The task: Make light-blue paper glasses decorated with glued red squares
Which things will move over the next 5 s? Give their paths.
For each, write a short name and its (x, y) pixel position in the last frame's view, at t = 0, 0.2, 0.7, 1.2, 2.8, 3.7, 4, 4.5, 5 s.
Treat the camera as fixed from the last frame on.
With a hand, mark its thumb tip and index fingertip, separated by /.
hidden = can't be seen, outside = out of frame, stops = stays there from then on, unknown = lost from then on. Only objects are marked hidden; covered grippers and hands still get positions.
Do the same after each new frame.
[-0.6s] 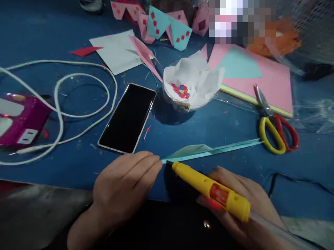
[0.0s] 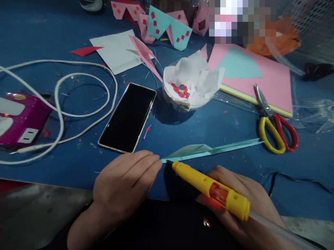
yellow hot glue gun: (217, 191) (220, 190) (224, 189) (227, 180) outside outside stops
right hand: (201, 192)/(213, 196) (204, 193)/(214, 195) (207, 190)/(215, 190) (216, 183)/(222, 183) outside (223, 147)/(216, 152) (223, 147)/(218, 153) (221, 146)/(216, 150) (225, 146)/(223, 148)

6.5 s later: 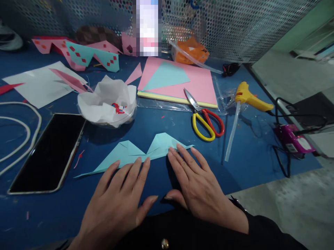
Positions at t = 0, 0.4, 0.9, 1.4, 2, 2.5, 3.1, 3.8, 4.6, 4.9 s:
left hand: (151, 189)/(149, 162) (151, 188)/(151, 161) (152, 187)/(151, 160) (153, 191)/(147, 164) (133, 203)/(120, 172) (131, 203)/(119, 172) (119, 188)/(122, 170) (134, 165)/(135, 156) (134, 167)/(137, 157) (134, 167)/(137, 157)
right hand: (166, 190)/(169, 155) (176, 183)/(183, 150) (189, 178)/(198, 149) (157, 198)/(156, 162) (159, 195)/(157, 162) (160, 190)/(157, 162) (178, 172)/(178, 148) (176, 157)/(174, 157) (177, 155)/(175, 161) (177, 153)/(176, 160)

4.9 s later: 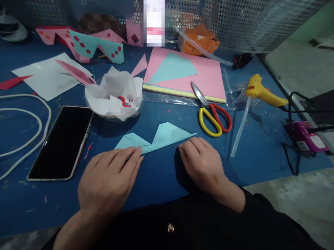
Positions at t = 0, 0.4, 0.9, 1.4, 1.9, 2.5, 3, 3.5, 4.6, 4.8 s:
right hand: (183, 147)/(181, 154) (182, 150)/(180, 148) (181, 148)/(179, 152) (181, 150)/(179, 151) (184, 146)/(180, 153) (185, 145)/(180, 149) (181, 147)/(178, 151) (190, 145)/(184, 148) (190, 147)/(186, 147) (189, 149)/(188, 157)

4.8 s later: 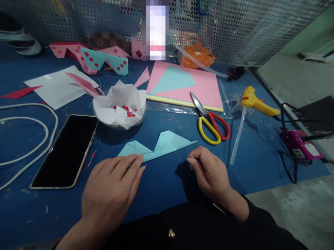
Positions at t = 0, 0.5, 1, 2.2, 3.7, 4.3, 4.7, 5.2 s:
left hand: (143, 167)/(143, 156) (142, 167)/(143, 156) (140, 169)/(142, 157) (152, 176)/(152, 161) (123, 193)/(116, 170) (145, 195)/(122, 169) (151, 202)/(135, 166) (169, 200)/(151, 155)
right hand: (190, 157)/(189, 164) (186, 161)/(182, 165) (180, 173)/(182, 183) (166, 184)/(160, 160) (181, 173)/(179, 147) (176, 172)/(175, 150) (174, 177)/(172, 150) (163, 189)/(158, 155)

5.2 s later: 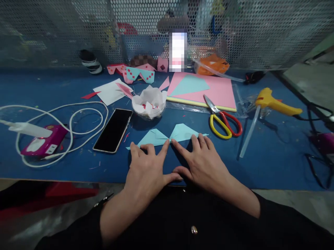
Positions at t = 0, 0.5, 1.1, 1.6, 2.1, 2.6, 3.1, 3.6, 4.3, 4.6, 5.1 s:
light-blue folded paper glasses: (168, 139) (168, 140) (168, 139) (168, 141) (167, 140) (168, 141) (168, 140) (168, 139) (175, 136) (175, 138) (176, 138)
left hand: (179, 177)/(167, 140) (179, 173)/(168, 139) (177, 171)/(168, 140) (177, 172)/(164, 142) (176, 173)/(164, 142) (178, 173)/(165, 141) (175, 170)/(155, 143) (163, 166)/(142, 145) (180, 168)/(172, 144) (178, 170)/(169, 144) (163, 167)/(149, 142)
right hand: (174, 168)/(173, 140) (172, 165)/(172, 140) (171, 164)/(173, 140) (172, 163)/(174, 140) (172, 163)/(174, 139) (172, 163)/(173, 140) (177, 160)/(190, 136) (184, 155)/(201, 135) (175, 158)/(172, 141) (188, 155)/(188, 138) (196, 152)/(199, 135)

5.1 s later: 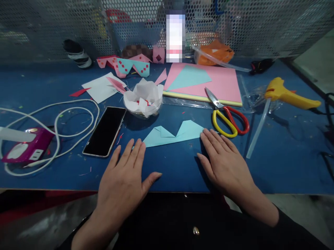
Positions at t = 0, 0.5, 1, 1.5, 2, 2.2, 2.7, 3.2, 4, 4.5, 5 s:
light-blue folded paper glasses: (174, 139) (174, 136) (175, 138) (175, 137) (185, 144) (173, 145) (210, 150) (182, 145) (187, 132) (182, 134) (180, 132)
left hand: (161, 172)/(144, 144) (183, 173)/(177, 145) (174, 176)/(163, 145) (160, 159)/(158, 142) (173, 145)/(175, 143) (164, 148)/(169, 143) (190, 148)/(215, 142) (172, 171)/(181, 163) (177, 163)/(186, 155) (182, 160)/(186, 159) (179, 155)/(183, 157)
right hand: (198, 153)/(200, 134) (182, 166)/(178, 141) (204, 151)/(207, 131) (205, 141)/(201, 134) (207, 146)/(202, 146) (229, 149)/(228, 146) (238, 172)/(214, 162) (197, 160)/(185, 152) (198, 152)/(191, 152) (198, 156)/(191, 157) (192, 153)/(192, 158)

